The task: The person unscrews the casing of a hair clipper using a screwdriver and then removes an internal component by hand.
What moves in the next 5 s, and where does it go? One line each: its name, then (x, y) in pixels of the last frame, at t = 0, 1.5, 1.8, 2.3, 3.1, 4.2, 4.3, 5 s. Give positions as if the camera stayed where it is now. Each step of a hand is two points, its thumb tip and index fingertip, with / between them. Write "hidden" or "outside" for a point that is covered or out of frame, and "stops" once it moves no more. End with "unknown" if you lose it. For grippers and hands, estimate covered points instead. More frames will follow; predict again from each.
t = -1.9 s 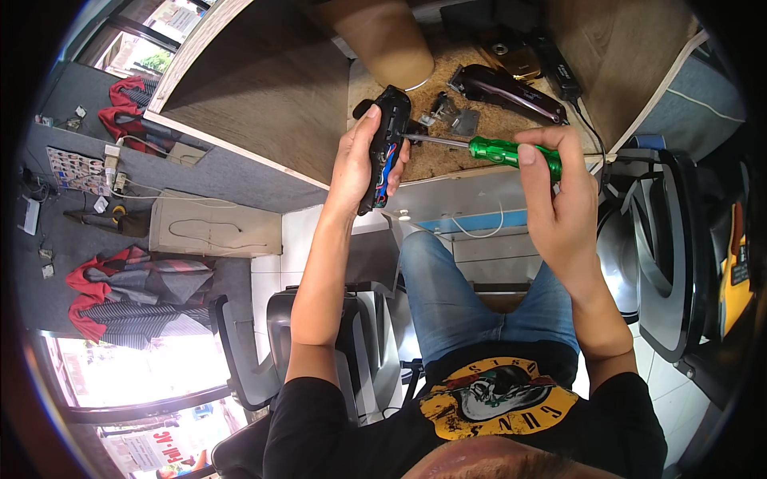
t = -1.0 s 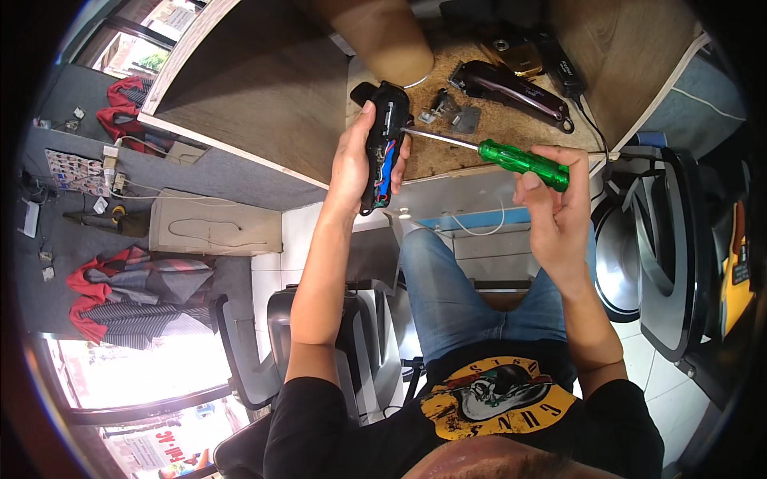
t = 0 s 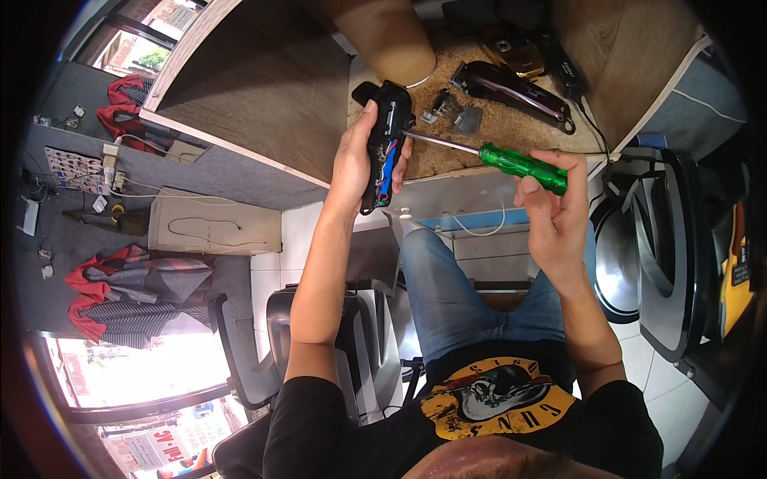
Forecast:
green-handled screwdriver: (488, 153) (489, 165) (494, 164) (496, 165) (491, 169) (487, 178) (487, 180) (490, 188)
black plastic motor cover: (392, 116) (395, 117) (402, 119) (406, 121) (404, 121) (400, 118) (402, 119) (407, 121)
left hand: (368, 104)/(406, 131) (376, 107)/(402, 132) (378, 105)/(407, 136) (380, 109)/(407, 136) stops
right hand: (524, 182)/(535, 161) (523, 189)/(533, 159) (527, 181)/(542, 151) (543, 178)/(549, 157) (522, 193)/(535, 166) (521, 186)/(527, 184) (521, 192)/(527, 199) (510, 207)/(522, 214)

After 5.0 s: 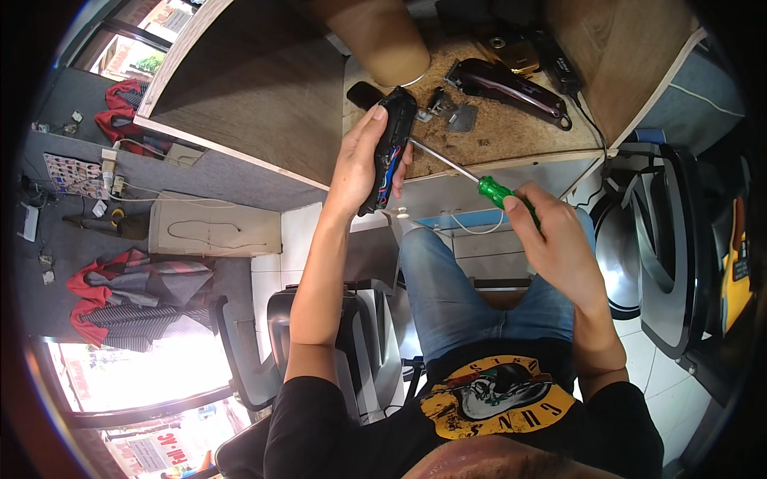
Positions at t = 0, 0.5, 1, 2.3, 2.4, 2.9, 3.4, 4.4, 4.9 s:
green-handled screwdriver: (485, 186) (486, 185) (484, 187) (483, 195) (485, 191) (485, 195) (484, 195) (451, 153) (417, 131)
right hand: (506, 205)/(519, 211) (509, 207)/(519, 200) (507, 206)/(516, 206) (495, 212)/(507, 211) (499, 210)/(510, 209) (491, 213)/(504, 203) (486, 213)/(500, 200) (437, 162)/(449, 155) (415, 144)/(419, 130)

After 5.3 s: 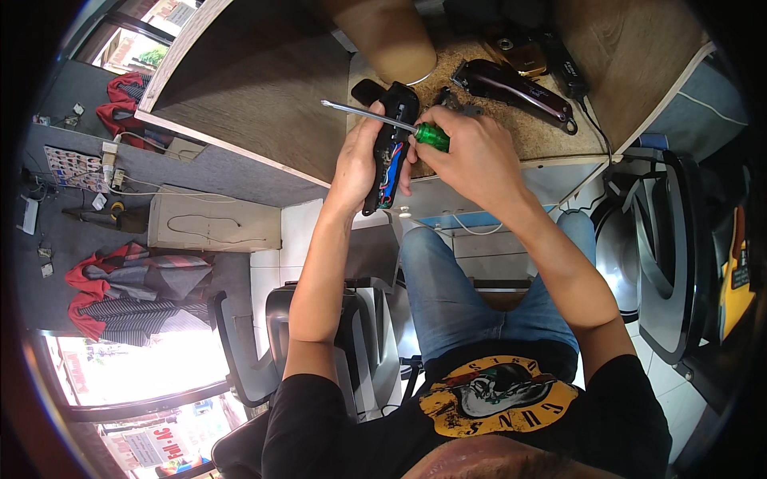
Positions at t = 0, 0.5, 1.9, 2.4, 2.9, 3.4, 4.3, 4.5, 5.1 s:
green-handled screwdriver: (422, 132) (422, 130) (473, 99) (472, 119) (472, 117) (493, 101) (434, 140) (433, 142) (430, 146)
right hand: (425, 144)/(426, 133) (423, 146)/(430, 131) (467, 119)/(477, 119) (473, 136)/(484, 130) (469, 135)/(484, 133) (461, 106)/(483, 108) (417, 152)/(427, 104) (418, 154)/(426, 106) (417, 158)/(430, 110)

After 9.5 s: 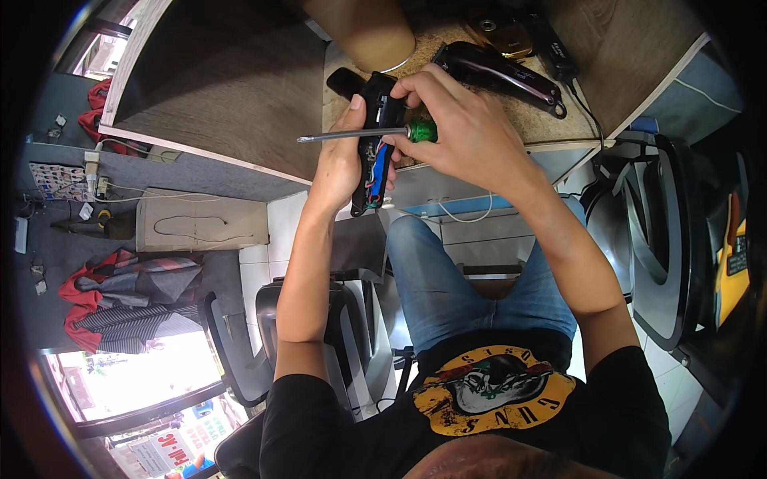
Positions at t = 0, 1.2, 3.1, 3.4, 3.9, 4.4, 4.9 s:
opened black hair clipper with blue battery: (375, 144) (376, 144) (357, 134) (357, 133) (356, 135) (369, 139) (370, 138)
green-handled screwdriver: (412, 131) (406, 132) (449, 90) (450, 93) (440, 97) (412, 128) (406, 139)
black plastic motor cover: (386, 111) (389, 111) (434, 76) stops
left hand: (351, 95)/(393, 132) (355, 96)/(389, 129) (362, 105)/(363, 99) (362, 104)/(366, 102) (329, 90)/(380, 125) (351, 103)/(380, 116) (353, 100)/(381, 93)
right hand: (395, 144)/(407, 96) (394, 142)/(408, 95) (432, 97)/(463, 72) (431, 100)/(463, 78) (415, 99)/(424, 84) (393, 140)/(392, 94) (396, 150)/(395, 97)

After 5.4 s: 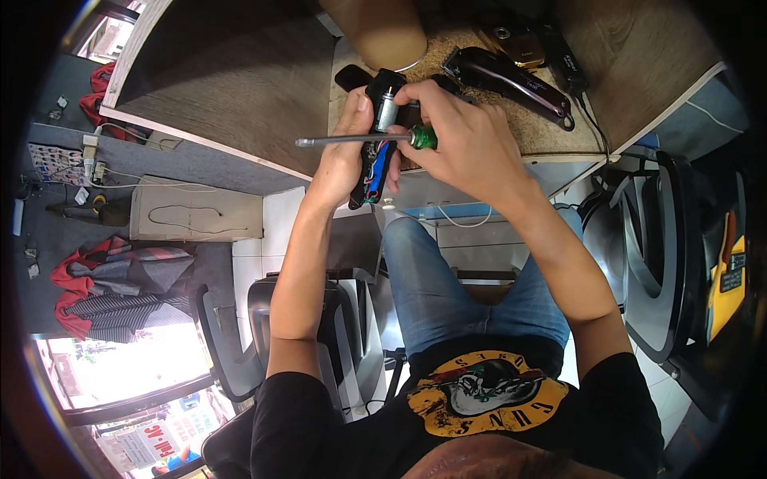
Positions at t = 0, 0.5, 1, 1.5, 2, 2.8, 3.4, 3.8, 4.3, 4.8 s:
green-handled screwdriver: (413, 137) (416, 134) (430, 110) (409, 140) (399, 139) (403, 142) stops
right hand: (403, 144)/(410, 103) (401, 144)/(412, 108) (410, 115)/(407, 92) (404, 145)/(396, 97) (398, 152)/(396, 95) (396, 156)/(405, 95) stops

